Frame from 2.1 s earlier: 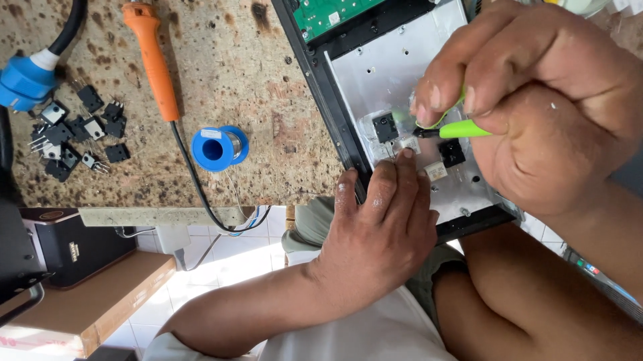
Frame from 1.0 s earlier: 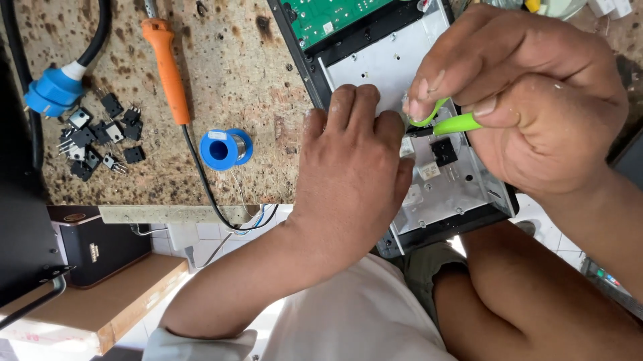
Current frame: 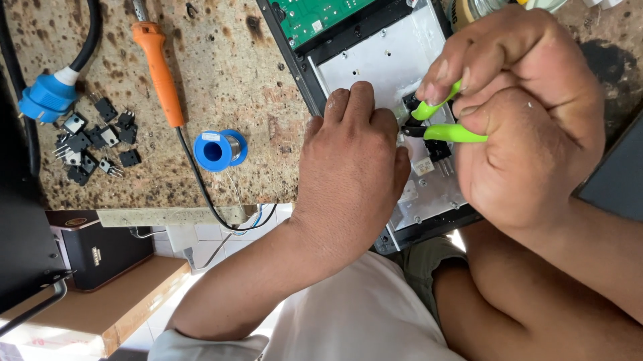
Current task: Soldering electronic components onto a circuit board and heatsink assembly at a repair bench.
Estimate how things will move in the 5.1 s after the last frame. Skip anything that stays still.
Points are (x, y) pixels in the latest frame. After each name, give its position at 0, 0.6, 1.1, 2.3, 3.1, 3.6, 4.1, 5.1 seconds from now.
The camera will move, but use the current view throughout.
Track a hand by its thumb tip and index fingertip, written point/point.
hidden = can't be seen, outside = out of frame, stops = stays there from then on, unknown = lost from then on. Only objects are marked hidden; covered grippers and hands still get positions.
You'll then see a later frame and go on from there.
green-handled flush cutters: (440, 120) (458, 107) (465, 91) (442, 92) (445, 92) (505, 69) (511, 64) (522, 53)
left hand: (399, 153)/(379, 141) (401, 152)/(381, 139) (401, 151)/(381, 136) (399, 147)/(382, 138) (402, 149)/(382, 144) (402, 147)/(381, 138) (396, 135)/(397, 109) (273, 149)/(273, 137)
right hand: (473, 108)/(476, 87) (485, 97)/(494, 73) outside/(488, 45) (439, 6)/(446, 68) (435, 20)/(444, 60) outside/(515, 35) unknown

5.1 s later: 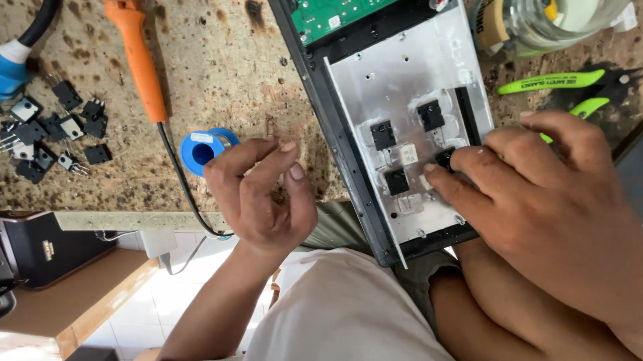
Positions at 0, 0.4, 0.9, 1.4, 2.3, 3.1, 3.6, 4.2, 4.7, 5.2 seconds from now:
white ceramic resistor: (426, 182) (416, 177) (424, 167) (427, 156) (425, 149) stops
right hand: (463, 172)/(441, 170) (438, 163)/(430, 166) (418, 165)/(448, 154) (424, 145)/(440, 143) (419, 139)/(430, 138) (423, 153)/(438, 138) (417, 130)/(438, 145) (434, 141)/(435, 129) (428, 136)/(436, 140) (425, 149)/(437, 119)

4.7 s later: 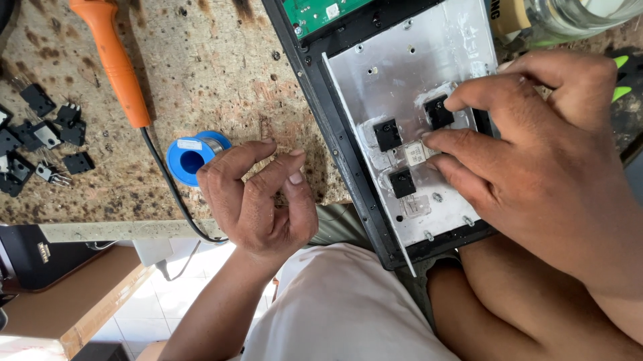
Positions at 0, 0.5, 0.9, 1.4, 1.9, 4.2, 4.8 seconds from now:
orange soldering iron: (117, 58) (117, 58) (117, 58) (117, 58) (110, 46) (577, 241) (579, 213)
left hand: (283, 169)/(295, 157) (285, 171)/(296, 161) (284, 193)/(291, 184) (154, 125)/(102, 104) (130, 84)/(114, 90) (474, 242)/(445, 182) (448, 220)/(427, 170)
right hand: (436, 138)/(445, 142) (433, 153)/(446, 121) (584, 118)/(576, 100) (639, 166)/(603, 150) (642, 186)/(639, 176) (594, 261)/(593, 252) (569, 214)/(575, 222)

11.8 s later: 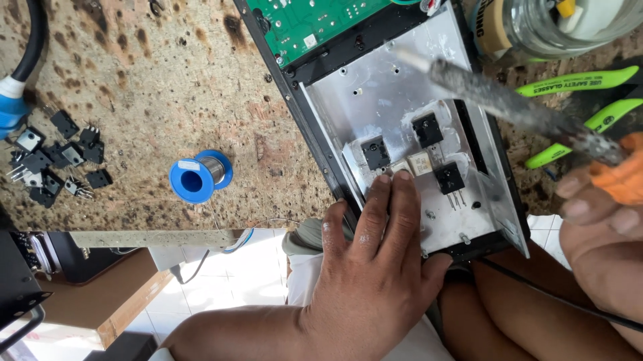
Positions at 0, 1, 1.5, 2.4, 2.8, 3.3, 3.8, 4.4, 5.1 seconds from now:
orange soldering iron: (615, 160) (635, 147) (634, 145) (637, 150) (642, 145) outside outside stops
left hand: (444, 252)/(411, 190) (414, 180)/(395, 177) (415, 171)/(406, 183) (428, 179)/(410, 163) (429, 178)/(408, 157) (432, 185)/(410, 160) stops
right hand: outside/(613, 228) outside/(604, 222) outside/(609, 218) outside/(608, 221) outside/(619, 222) outside/(619, 221) outside/(619, 218) outside/(619, 217) outside/(622, 222)

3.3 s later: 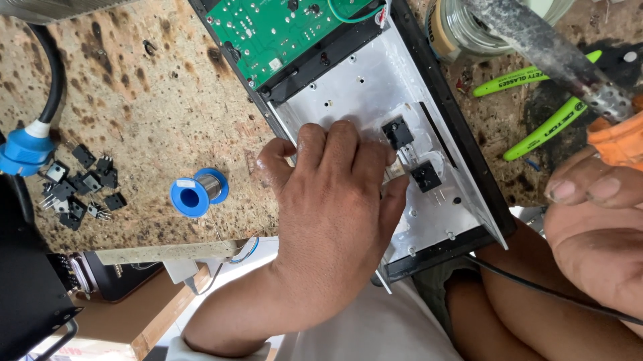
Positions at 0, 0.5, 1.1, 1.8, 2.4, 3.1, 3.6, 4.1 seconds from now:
orange soldering iron: (619, 122) (625, 123) (627, 123) (627, 123) (635, 120) (628, 127) (623, 132) outside
left hand: (401, 182)/(378, 160) (401, 183)/(376, 162) (401, 182)/(377, 161) (403, 183)/(377, 157) (401, 186)/(381, 157) (245, 276)/(247, 270) (312, 239)/(313, 238) (256, 337)/(256, 337)
right hand: outside/(606, 204) outside/(607, 200) outside/(608, 199) outside/(611, 204) outside/(613, 202) (576, 169)/(571, 190) (593, 226)/(588, 188) outside/(625, 201)

